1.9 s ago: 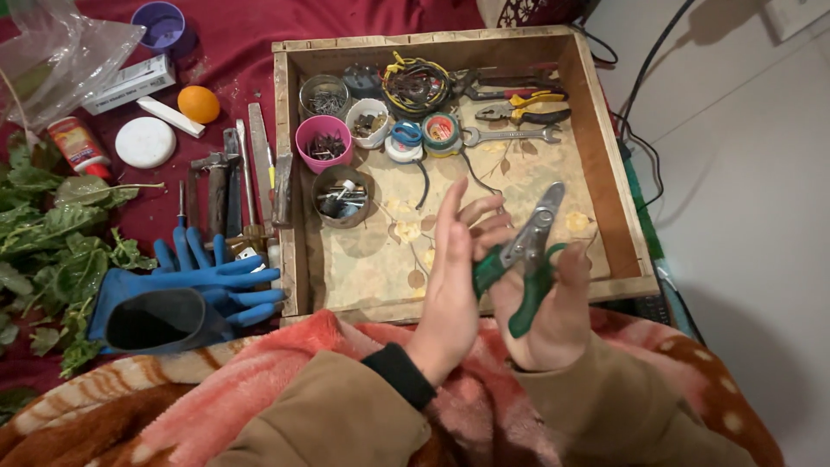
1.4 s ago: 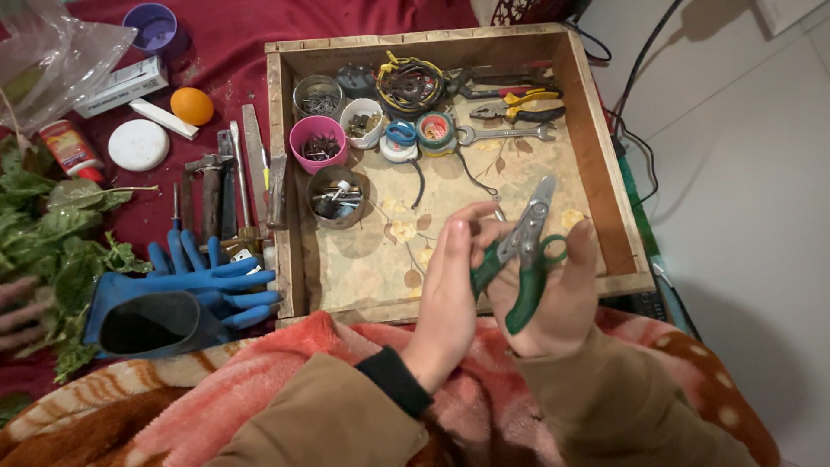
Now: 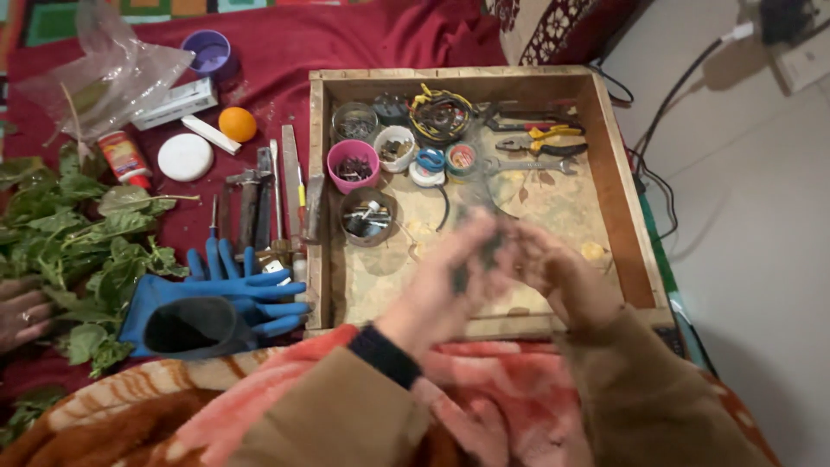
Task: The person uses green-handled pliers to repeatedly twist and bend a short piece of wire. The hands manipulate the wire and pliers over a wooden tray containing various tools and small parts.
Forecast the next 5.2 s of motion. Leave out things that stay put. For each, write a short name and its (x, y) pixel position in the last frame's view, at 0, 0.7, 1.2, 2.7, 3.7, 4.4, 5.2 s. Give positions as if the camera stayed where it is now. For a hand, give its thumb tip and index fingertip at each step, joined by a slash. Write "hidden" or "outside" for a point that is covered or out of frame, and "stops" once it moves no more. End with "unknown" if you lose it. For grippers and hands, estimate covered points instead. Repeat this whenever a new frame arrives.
green-handled pliers: (477, 233) (365, 163) (380, 167) (491, 210) (424, 164) (499, 212) (457, 193)
short piece of thin bent wire: hidden hidden hidden (560, 200) hidden (581, 230) (562, 222)
left hand: (489, 219)/(502, 226) (359, 142)/(396, 161) (384, 148)/(418, 165) (481, 215)/(534, 228) (425, 175)/(456, 170) (483, 253)/(459, 284) (446, 216)/(518, 204)
right hand: (538, 272)/(504, 220) (465, 115)/(465, 113) (449, 125)/(447, 121) (560, 208)/(567, 187) (461, 137)/(452, 152) (570, 246)/(578, 228) (545, 240)/(547, 223)

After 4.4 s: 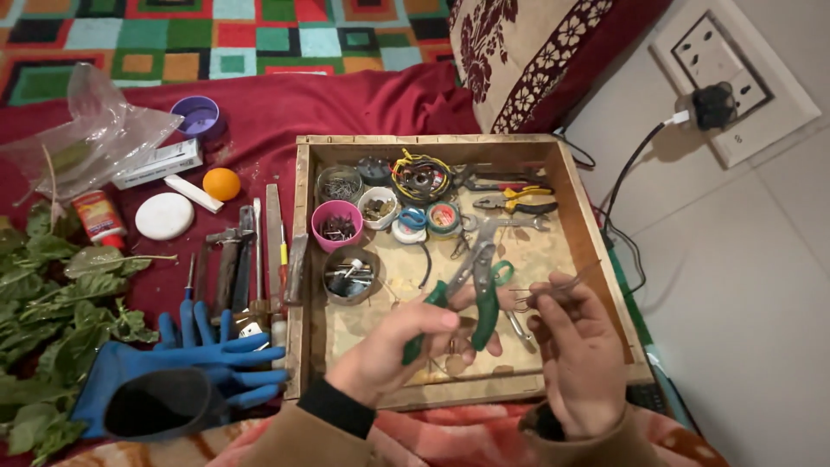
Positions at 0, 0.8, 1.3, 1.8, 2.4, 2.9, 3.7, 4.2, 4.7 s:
green-handled pliers: (469, 279) (428, 260) (439, 265) (431, 261) (430, 260) (466, 281) (451, 275) (460, 276) (486, 293)
short piece of thin bent wire: (555, 285) (535, 279) (534, 284) (512, 284) (513, 282) (574, 290) (547, 318) (533, 311) (523, 317)
left hand: (455, 321)/(433, 353) (416, 285)/(488, 268) (426, 291)/(498, 276) (421, 275)/(485, 270) (425, 272)/(482, 264) (460, 308)/(510, 285) (429, 260)/(486, 295) (434, 264)/(490, 292) (470, 290)/(499, 337)
right hand: (545, 302)/(552, 283) (519, 297)/(521, 280) (521, 302)/(514, 291) (502, 304)/(497, 296) (501, 305)/(496, 304) (589, 302)/(592, 301) (538, 336)/(540, 319) (518, 328)/(531, 313) (509, 325)/(523, 310)

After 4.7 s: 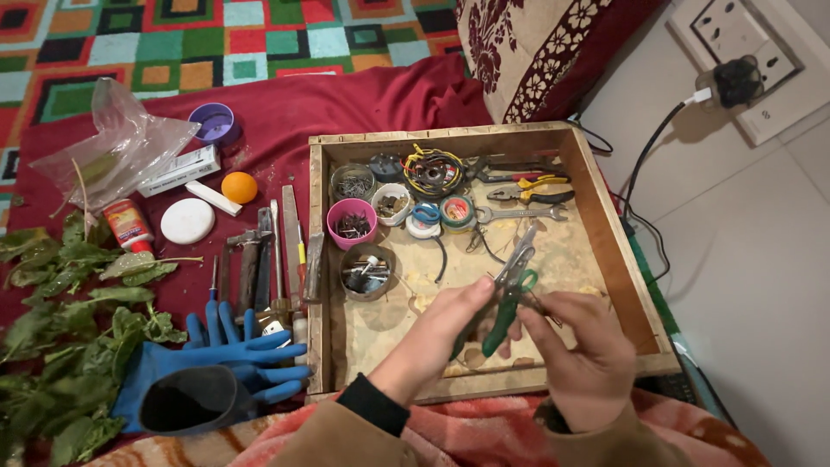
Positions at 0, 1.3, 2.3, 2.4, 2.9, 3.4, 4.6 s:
green-handled pliers: (506, 283) (526, 294) (524, 317) (523, 315) (512, 294) (511, 285) (518, 313)
left hand: (490, 279)/(518, 326) (528, 329)/(513, 276) (526, 345)/(519, 289) (526, 339)/(514, 285) (519, 318)/(499, 274) (506, 320)/(493, 264) (516, 343)/(511, 288)
right hand: (527, 316)/(542, 300) (531, 307)/(530, 295) (538, 298)/(538, 295) (532, 301)/(534, 299) (519, 315)/(521, 303) (514, 326)/(510, 314) (538, 326)/(517, 307)

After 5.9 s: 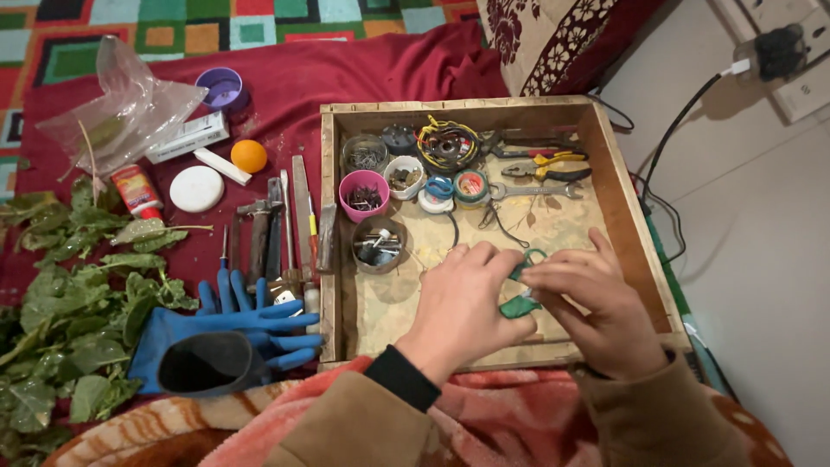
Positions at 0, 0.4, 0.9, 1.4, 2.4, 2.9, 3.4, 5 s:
green-handled pliers: (524, 291) (527, 279) (533, 267) (520, 259) (541, 271) (552, 286) (561, 286) (578, 317)
short piece of thin bent wire: hidden hidden (553, 302) (550, 264) (567, 273) hidden hidden hidden
left hand: (526, 318)/(519, 264) (527, 314)/(516, 260) (532, 307)/(532, 250) (514, 277)/(518, 279) (536, 307)/(527, 253) (542, 325)/(533, 256) (555, 313)/(547, 262) (564, 327)/(555, 285)
right hand: (540, 294)/(526, 284) (533, 302)/(515, 288) (546, 295)/(555, 230) (541, 280)/(548, 265) (559, 284)/(570, 274) (563, 301)/(568, 280) (560, 295)/(566, 276) (576, 296)/(561, 305)

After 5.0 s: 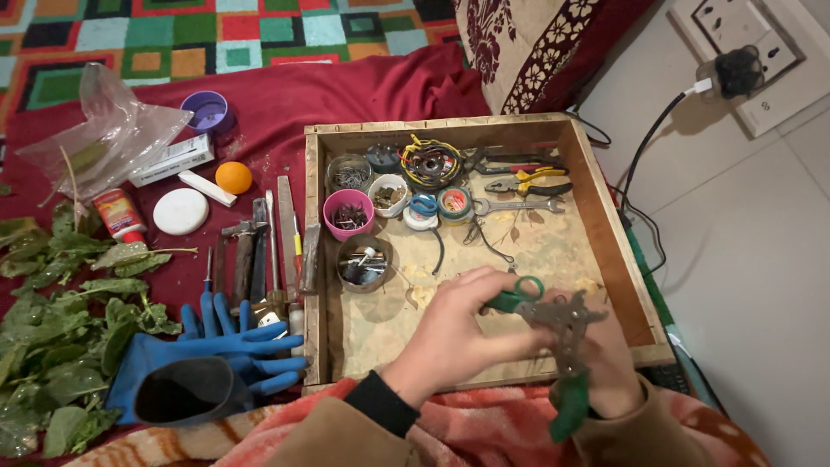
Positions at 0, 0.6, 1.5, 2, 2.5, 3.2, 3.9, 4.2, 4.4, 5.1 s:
green-handled pliers: (560, 330) (511, 370) (496, 381) (418, 281) (408, 291) (442, 255) (525, 265) (517, 296) (522, 297) (545, 280)
short piece of thin bent wire: hidden (552, 304) (522, 311) (522, 315) (527, 306) (560, 281) (599, 294) (604, 299) (613, 293) (633, 288)
left hand: (547, 340)/(537, 298) (486, 291)/(500, 290) (517, 294)/(516, 280) (501, 271)/(508, 298) (503, 276)/(510, 287) (510, 301)/(513, 283) (466, 271)/(524, 295) (434, 250)/(548, 312) (411, 275)/(541, 316) (457, 273)/(548, 297)
right hand: (562, 307)/(548, 316) (552, 288)/(543, 308) (524, 299)/(521, 304) (525, 312)/(512, 308) (533, 293)/(516, 301) (536, 291)/(533, 288) (563, 301)/(570, 312) (574, 323)/(597, 324) (582, 315)/(603, 320) (609, 305)/(626, 315)

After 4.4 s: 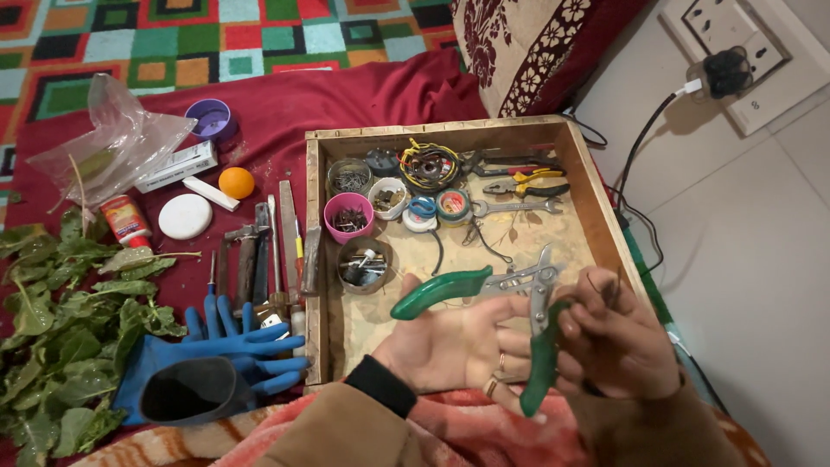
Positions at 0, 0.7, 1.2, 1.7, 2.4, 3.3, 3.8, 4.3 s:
green-handled pliers: (516, 296) (539, 278) (527, 306) (513, 295) (488, 257) (531, 298) (521, 283) (514, 278)
short piece of thin bent wire: (606, 291) (625, 285) (626, 287) (603, 293) (602, 302) (560, 307) (543, 297) (536, 312)
left hand: (407, 275)/(536, 314) (453, 272)/(543, 296) (429, 319)/(556, 299) (454, 322)/(548, 279) (454, 314)/(524, 275) (509, 358)/(531, 289) (505, 335)/(532, 288) (505, 328)/(524, 275)
right hand: (576, 313)/(596, 318) (602, 303)/(618, 312) (597, 302)/(613, 314) (615, 263)/(589, 291) (579, 312)/(574, 323) (564, 320)/(562, 293) (538, 314)/(552, 294) (525, 312)/(537, 300)

